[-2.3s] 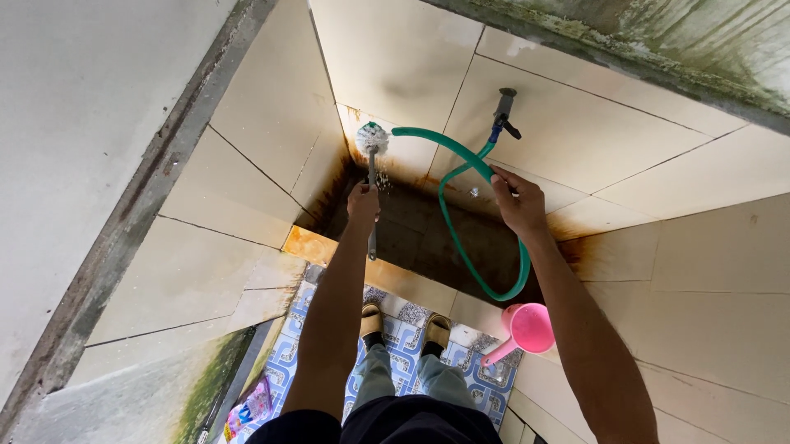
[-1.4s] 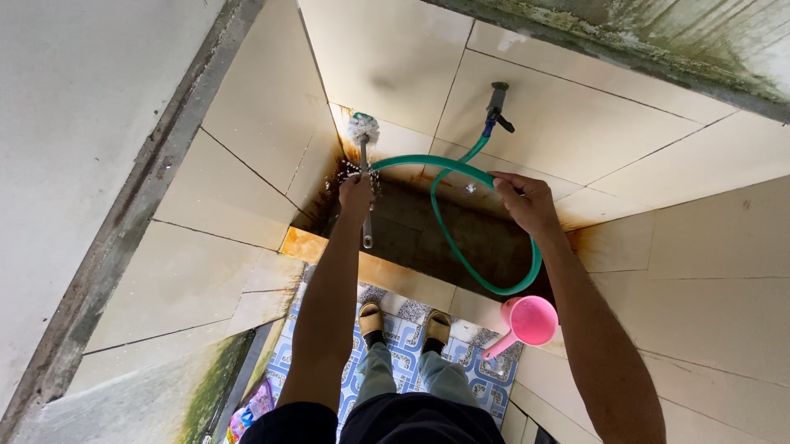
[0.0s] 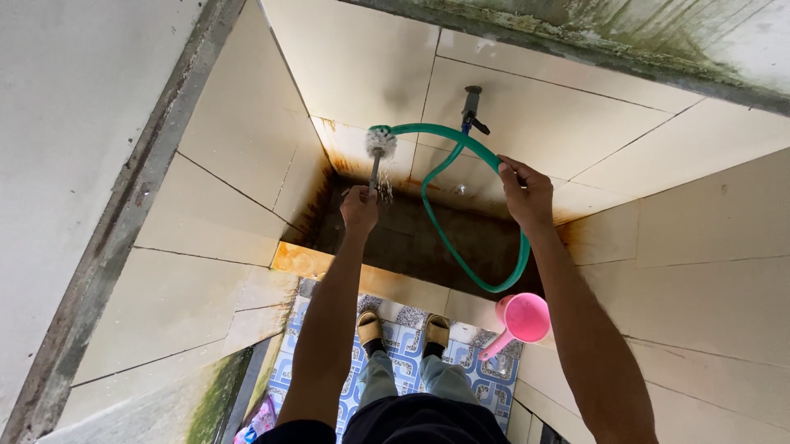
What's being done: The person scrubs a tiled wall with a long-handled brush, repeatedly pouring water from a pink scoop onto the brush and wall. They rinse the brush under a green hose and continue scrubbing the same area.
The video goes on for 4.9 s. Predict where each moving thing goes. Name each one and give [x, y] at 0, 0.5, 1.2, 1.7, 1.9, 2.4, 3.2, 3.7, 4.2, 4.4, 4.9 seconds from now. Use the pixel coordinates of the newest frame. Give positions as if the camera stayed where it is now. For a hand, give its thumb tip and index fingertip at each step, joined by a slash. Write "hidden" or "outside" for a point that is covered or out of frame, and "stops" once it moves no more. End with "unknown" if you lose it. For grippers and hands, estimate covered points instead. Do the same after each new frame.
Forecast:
long-handled grey brush with white bristles: [374, 175] [389, 166] [400, 154] [406, 144] [412, 138] [449, 113] [443, 110] [420, 104] [382, 101] [372, 96] [365, 92]
green hose: [518, 197] [531, 193] [541, 189] [554, 185] [557, 178] [586, 174] [584, 144] [560, 142] [480, 142] [461, 145] [444, 131]
left hand: [372, 190]/[368, 191] [386, 179]/[384, 182] [406, 167]/[396, 164] [402, 154]/[402, 154] [409, 147]/[408, 147] [446, 127]/[445, 125] [444, 121]/[445, 122] [417, 117]/[419, 116] [379, 115]/[385, 115] [367, 111]/[374, 111] [363, 104]/[373, 114]
right hand: [505, 167]/[501, 157] [520, 163]/[515, 152] [533, 156]/[527, 145] [546, 151]/[543, 139] [550, 143]/[547, 132] [588, 145]/[587, 135] [582, 115]/[579, 104] [554, 117]/[549, 109] [467, 119]/[462, 118] [452, 123]/[449, 120] [437, 103]/[433, 99]

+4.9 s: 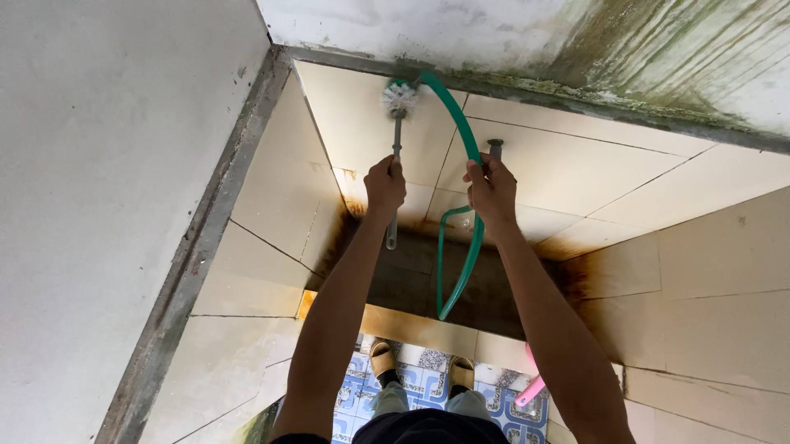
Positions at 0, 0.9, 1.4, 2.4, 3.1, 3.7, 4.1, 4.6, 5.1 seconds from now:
long-handled grey brush with white bristles: [396, 150] [500, 173] [458, 161] [374, 145] [362, 142] [433, 161] [467, 162] [528, 175] [580, 187]
green hose: [480, 187] [575, 211] [578, 216] [478, 181] [444, 167] [512, 193] [561, 204] [609, 219] [643, 236]
left hand: [395, 162]/[404, 170] [497, 183]/[498, 183] [459, 174]/[465, 176] [374, 154]/[376, 153] [366, 152]/[364, 150] [434, 169]/[430, 166] [469, 171]/[462, 168] [529, 185]/[521, 182] [579, 196]/[573, 193]
right hand: [473, 163]/[468, 159] [574, 190]/[578, 172] [575, 192]/[578, 174] [462, 155]/[462, 136] [434, 140]/[435, 122] [506, 164]/[510, 147] [555, 177]/[560, 159] [606, 190]/[612, 174] [639, 211]/[645, 195]

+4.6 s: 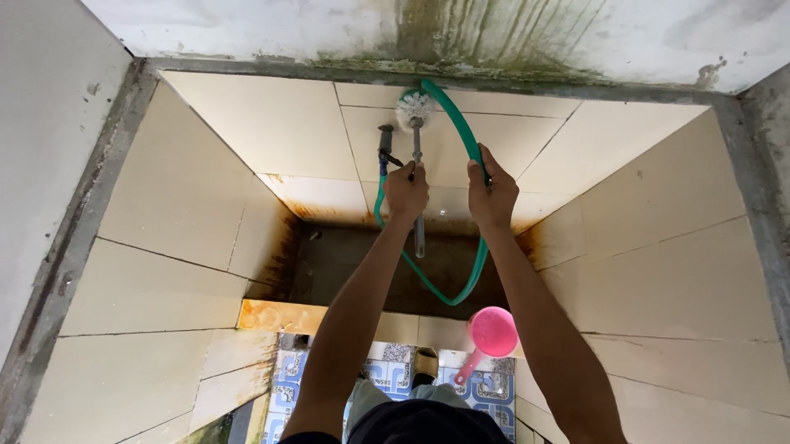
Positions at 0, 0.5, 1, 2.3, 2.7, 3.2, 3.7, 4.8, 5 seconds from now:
long-handled grey brush with white bristles: [417, 158] [471, 164] [400, 162] [218, 141] [207, 136] [230, 137] [320, 149] [318, 153] [264, 152]
green hose: [485, 191] [522, 204] [475, 197] [310, 160] [281, 153] [304, 157] [385, 181] [366, 180] [341, 173]
left hand: [416, 168]/[414, 165] [469, 173]/[468, 171] [398, 171]/[405, 173] [220, 150]/[228, 149] [209, 145]/[215, 143] [232, 144]/[239, 143] [321, 157]/[332, 162] [317, 164]/[323, 165] [267, 160]/[278, 164]
right hand: [477, 163]/[481, 146] [513, 179]/[518, 163] [465, 172]/[466, 154] [290, 130]/[289, 112] [256, 124]/[256, 107] [279, 131]/[279, 114] [364, 151]/[367, 134] [346, 157]/[345, 141] [319, 148]/[321, 132]

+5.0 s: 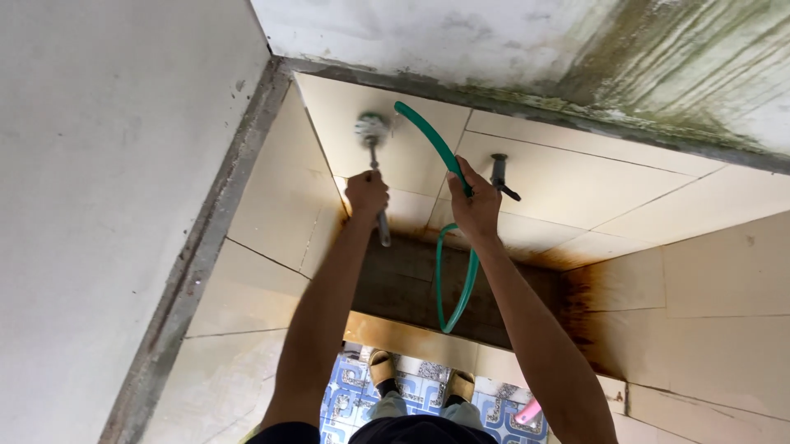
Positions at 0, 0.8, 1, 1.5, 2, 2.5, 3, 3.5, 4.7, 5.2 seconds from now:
long-handled grey brush with white bristles: [375, 166] [404, 177] [438, 184] [508, 186] [558, 200] [588, 206] [555, 204] [482, 196] [430, 227] [449, 239]
green hose: [473, 206] [472, 210] [505, 227] [581, 251] [648, 271] [669, 275] [643, 269] [575, 253] [478, 257] [478, 277]
left hand: [377, 175]/[386, 180] [405, 183]/[413, 191] [438, 189]/[446, 197] [509, 187]/[517, 203] [557, 203]/[564, 219] [591, 212]/[596, 226] [558, 211]/[562, 221] [484, 202]/[486, 208] [437, 210]/[446, 222] [452, 224]/[458, 240]
right hand: [455, 178]/[458, 161] [457, 177]/[461, 161] [491, 191]/[497, 175] [576, 215]/[585, 201] [645, 234]/[658, 221] [671, 238]/[684, 226] [634, 232]/[644, 218] [558, 219]/[564, 202] [456, 238]/[459, 230] [490, 207]/[518, 191]

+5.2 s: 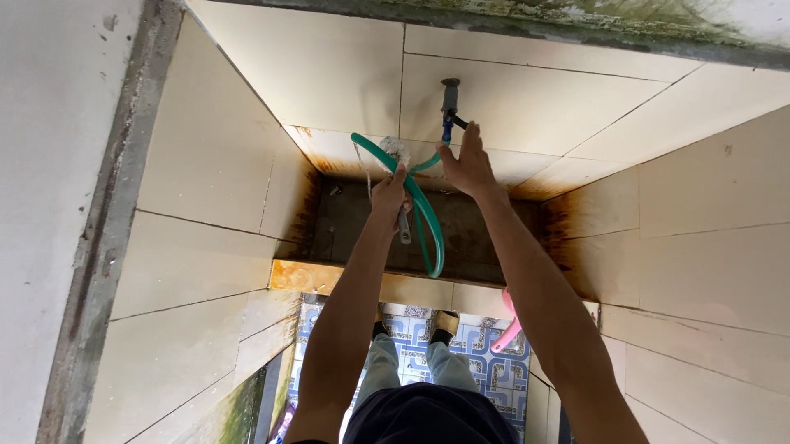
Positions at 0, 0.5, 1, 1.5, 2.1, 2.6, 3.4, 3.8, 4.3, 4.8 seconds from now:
long-handled grey brush with white bristles: [399, 185] [403, 181] [400, 170] [385, 168] [387, 218] [364, 212] [366, 159] [370, 153] [371, 148] [347, 162]
green hose: [432, 222] [436, 215] [452, 208] [492, 193] [516, 126] [457, 94] [463, 110] [473, 116] [478, 131] [485, 75]
left hand: [400, 168]/[409, 184] [406, 161]/[419, 174] [395, 153]/[407, 170] [369, 153]/[387, 158] [391, 198]/[399, 210] [367, 192]/[374, 200] [381, 129]/[369, 136] [392, 121]/[381, 130] [391, 117]/[378, 126] [356, 137]/[354, 137]
right hand: [437, 144]/[470, 122] [431, 140]/[468, 111] [429, 194]/[434, 186] [483, 196]/[494, 196] [501, 128]/[512, 113] [433, 103]/[420, 80] [435, 126]/[422, 118] [479, 118]/[468, 105] [496, 158]/[496, 144] [447, 92]/[438, 66]

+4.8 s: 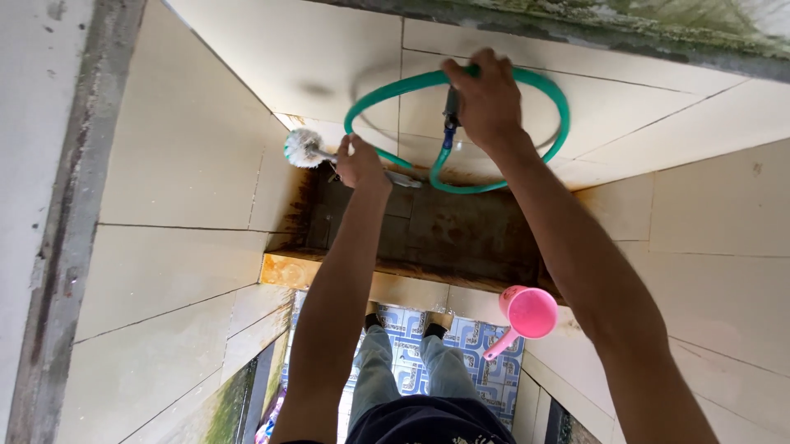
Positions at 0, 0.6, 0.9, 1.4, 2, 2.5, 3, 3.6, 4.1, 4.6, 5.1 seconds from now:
long-handled grey brush with white bristles: [341, 164] [327, 189] [332, 193] [328, 195] [335, 201] [339, 202] [370, 213] [434, 265] [461, 309] [481, 314] [484, 308]
green hose: [500, 74] [480, 96] [482, 96] [482, 99] [481, 103] [479, 107] [483, 99] stops
pink plastic scoop: [530, 316] [530, 316] [530, 316] [530, 316] [530, 316] [530, 316] [530, 316] [530, 316] [530, 316] [524, 314] [520, 300]
left hand: [351, 137]/[350, 135] [337, 165]/[335, 165] [341, 166]/[340, 165] [336, 170]/[335, 168] [344, 177]/[342, 177] [353, 180]/[350, 179] [382, 201]/[375, 203] [434, 266]/[450, 270] [467, 314]/[460, 314] [480, 320]/[476, 319] [484, 316]/[480, 313]
right hand: [455, 91]/[446, 62] [393, 161]/[379, 147] [393, 158]/[385, 145] [426, 108]/[420, 92] [471, 115]/[458, 95] [480, 110]/[458, 97] [436, 179]/[430, 165] [458, 269]/[453, 262] [497, 328]/[497, 321] [512, 329]/[501, 334] [516, 321]/[507, 323]

